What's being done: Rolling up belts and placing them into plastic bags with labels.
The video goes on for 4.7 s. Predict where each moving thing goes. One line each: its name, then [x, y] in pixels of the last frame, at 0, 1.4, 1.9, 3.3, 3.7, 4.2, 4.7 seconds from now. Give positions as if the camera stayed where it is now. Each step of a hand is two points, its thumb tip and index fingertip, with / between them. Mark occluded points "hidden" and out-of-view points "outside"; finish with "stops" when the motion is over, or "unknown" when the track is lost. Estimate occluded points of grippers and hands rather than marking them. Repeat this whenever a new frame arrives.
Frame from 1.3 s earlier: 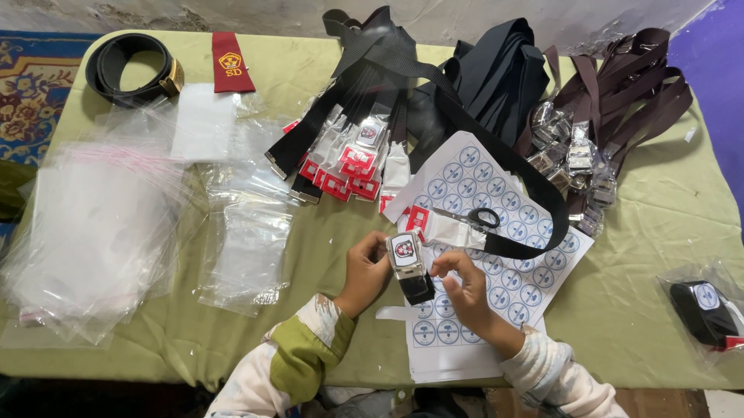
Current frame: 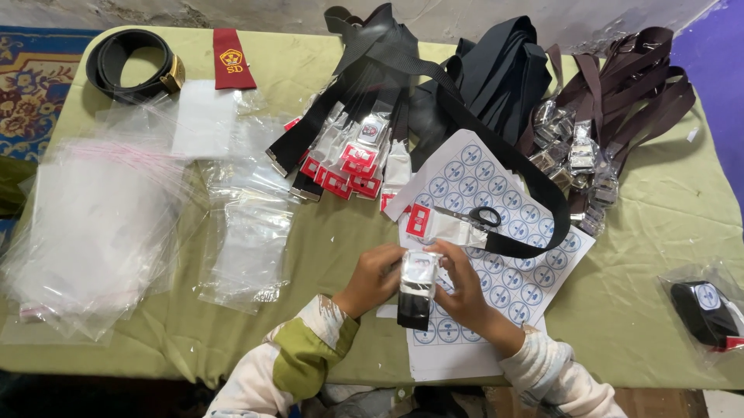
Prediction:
rolled black belt with silver buckle and red tag: [416, 288] [428, 274] [429, 263] [431, 259] [428, 259] [428, 260] [449, 246]
clear plastic bag: hidden hidden hidden hidden [111, 232] [145, 213] [362, 215]
left hand: [408, 261]/[414, 257] [428, 296]/[420, 287] [425, 277]/[422, 277] [396, 248]/[376, 224] [184, 230]/[138, 210] [161, 222]/[156, 208] [360, 259]/[390, 230]
right hand: [424, 278]/[434, 242] [440, 266]/[442, 249] [440, 251]/[432, 248] [422, 287]/[433, 244] [423, 289]/[429, 241] [422, 287]/[427, 243] [439, 271]/[453, 239]

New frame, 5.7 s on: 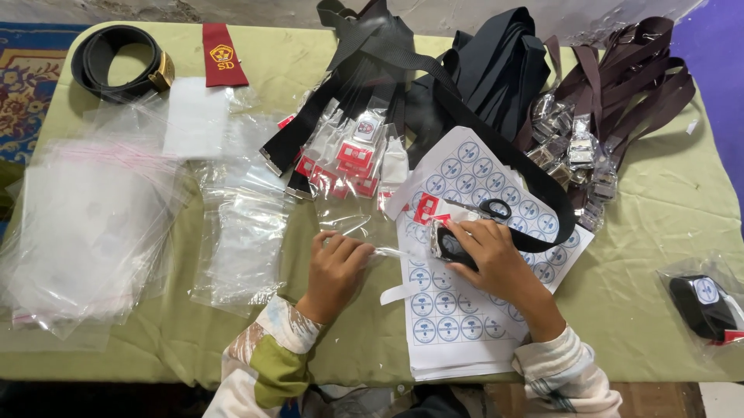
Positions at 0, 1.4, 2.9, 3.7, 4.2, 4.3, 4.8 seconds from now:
rolled black belt with silver buckle and red tag: [453, 244] [417, 260] [415, 259] [414, 266] [414, 268] [413, 268] [415, 260]
clear plastic bag: [355, 203] [355, 206] [359, 219] [364, 225] [364, 235] stops
left hand: [369, 249]/[375, 249] [384, 257]/[392, 238] [393, 276]/[363, 205] [382, 266]/[393, 226] [391, 307]/[391, 220] [390, 309]/[394, 222] [393, 292]/[391, 222]
right hand: [443, 265]/[445, 222] [421, 270]/[407, 260] [413, 267]/[414, 255] [409, 280]/[399, 272] [413, 283]/[398, 279] [412, 284]/[397, 280] [415, 283]/[404, 282]

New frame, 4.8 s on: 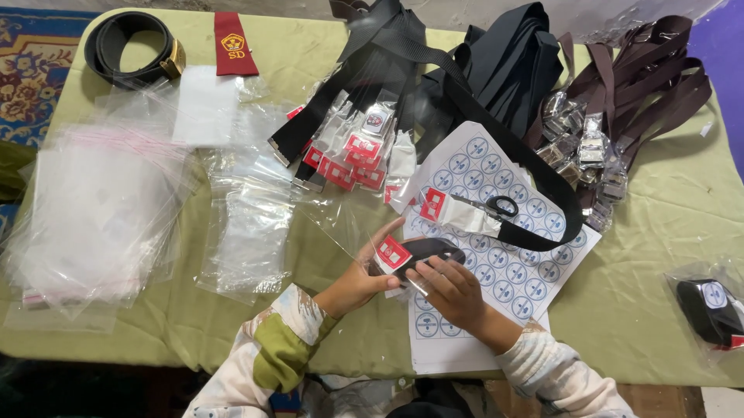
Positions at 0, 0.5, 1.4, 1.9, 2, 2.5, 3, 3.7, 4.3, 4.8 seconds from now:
rolled black belt with silver buckle and red tag: [421, 255] [422, 251] [414, 250] [419, 237] [417, 236] [410, 242] [418, 261] [425, 244] [424, 245] [408, 268]
clear plastic bag: [370, 230] [372, 228] [369, 227] [369, 224] [369, 224] [359, 231] [364, 236] [369, 215] [366, 216] [362, 214]
left hand: [398, 286]/[398, 217] [403, 282]/[396, 215] [376, 255]/[388, 210] [394, 263]/[396, 215] [392, 263]/[393, 214] [393, 262]/[392, 219] [398, 266]/[409, 233] [396, 270]/[394, 227] [392, 262]/[394, 220] [358, 226]/[369, 205]
right hand: [420, 278]/[409, 277] [415, 279]/[413, 271] [414, 281]/[408, 279] [428, 265]/[420, 261] [426, 267]/[419, 263] [420, 271]/[416, 264] [416, 293]/[451, 230] [426, 271]/[452, 257] [421, 279]/[421, 257] [420, 299]/[414, 284]

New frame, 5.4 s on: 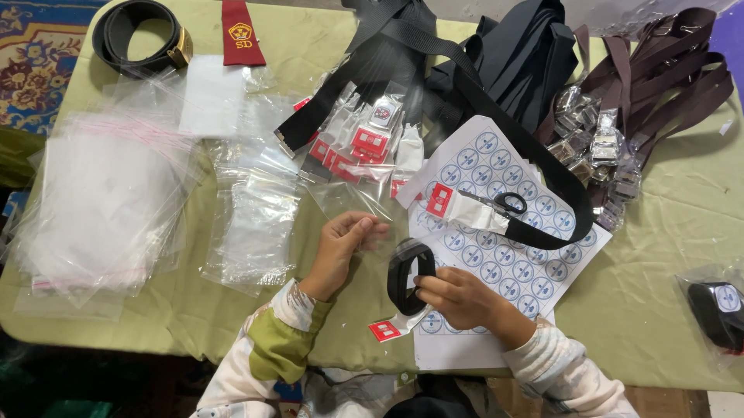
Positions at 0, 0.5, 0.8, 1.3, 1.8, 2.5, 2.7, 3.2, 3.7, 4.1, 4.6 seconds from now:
rolled black belt with silver buckle and red tag: [409, 279] [410, 272] [417, 256] [417, 247] [420, 241] [422, 242] [422, 241] [424, 243] [426, 243] stops
clear plastic bag: [366, 207] [392, 209] [392, 227] [394, 222] [399, 222] [401, 229] stops
left hand: [366, 219]/[376, 219] [372, 223]/[387, 207] [365, 217]/[402, 214] [367, 219]/[400, 220] [391, 247]/[404, 221] [386, 237]/[405, 219] [391, 241]/[407, 219] [411, 287]/[409, 223] [409, 276]/[410, 225] [414, 286]/[410, 226] [420, 287]/[412, 229]
right hand: [434, 299]/[418, 295] [433, 296]/[418, 288] [431, 288]/[422, 276] [423, 276]/[415, 264] [435, 269]/[424, 254] [424, 271]/[431, 259] [428, 270]/[429, 258] [429, 279]/[428, 264] [429, 271]/[431, 264] [428, 270]/[433, 265] [438, 270]/[434, 274]

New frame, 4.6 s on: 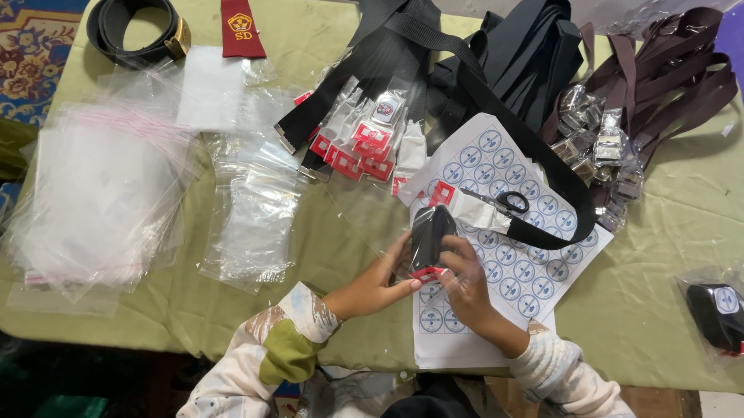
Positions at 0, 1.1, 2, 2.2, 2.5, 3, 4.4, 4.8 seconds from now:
rolled black belt with silver buckle and red tag: [431, 240] [426, 241] [427, 248] [419, 257] [420, 252] [425, 251] [450, 154] [427, 177]
clear plastic bag: [402, 230] [406, 222] [409, 239] [399, 246] [395, 245] [403, 248] [447, 160] [436, 178]
left hand: [420, 286]/[413, 227] [403, 270]/[378, 194] [393, 278]/[377, 193] [386, 262]/[403, 203] [364, 244]/[404, 209] [380, 249]/[414, 216] [431, 182]/[433, 160] [401, 177]/[409, 135]
right hand: [438, 269]/[434, 273] [435, 280]/[425, 261] [433, 293]/[423, 274] [416, 299]/[411, 278] [434, 293]/[420, 275] [444, 282]/[424, 273] [437, 191]/[437, 172] [430, 210]/[419, 199]

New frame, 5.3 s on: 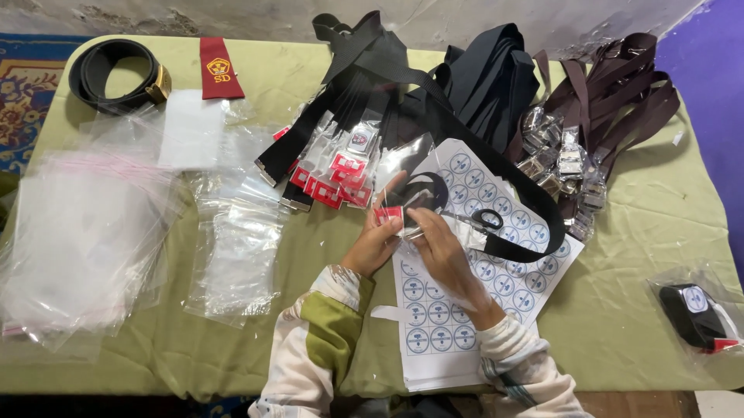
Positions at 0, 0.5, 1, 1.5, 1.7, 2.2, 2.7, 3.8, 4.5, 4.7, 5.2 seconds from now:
rolled black belt with silver buckle and red tag: [416, 200] [409, 200] [410, 200] [419, 202] [416, 201] [403, 198] [414, 195] [428, 187] [422, 184] [421, 184] [420, 194]
left hand: [404, 221]/[399, 174] [403, 213]/[407, 187] [400, 214]/[392, 164] [406, 226]/[405, 173] [405, 230]/[402, 169] [384, 218]/[384, 164] [404, 223]/[391, 168] [430, 260]/[415, 198] [413, 221]/[407, 182] [405, 224]/[405, 201] [395, 226]/[402, 190]
right hand: [409, 237]/[408, 210] [408, 235]/[405, 216] [409, 234]/[406, 216] [415, 230]/[416, 211] [414, 232]/[415, 209] [414, 235]/[404, 233] [406, 236]/[408, 237] [416, 229]/[415, 221] [433, 222]/[425, 211] [433, 220]/[435, 208] [421, 227]/[425, 203]

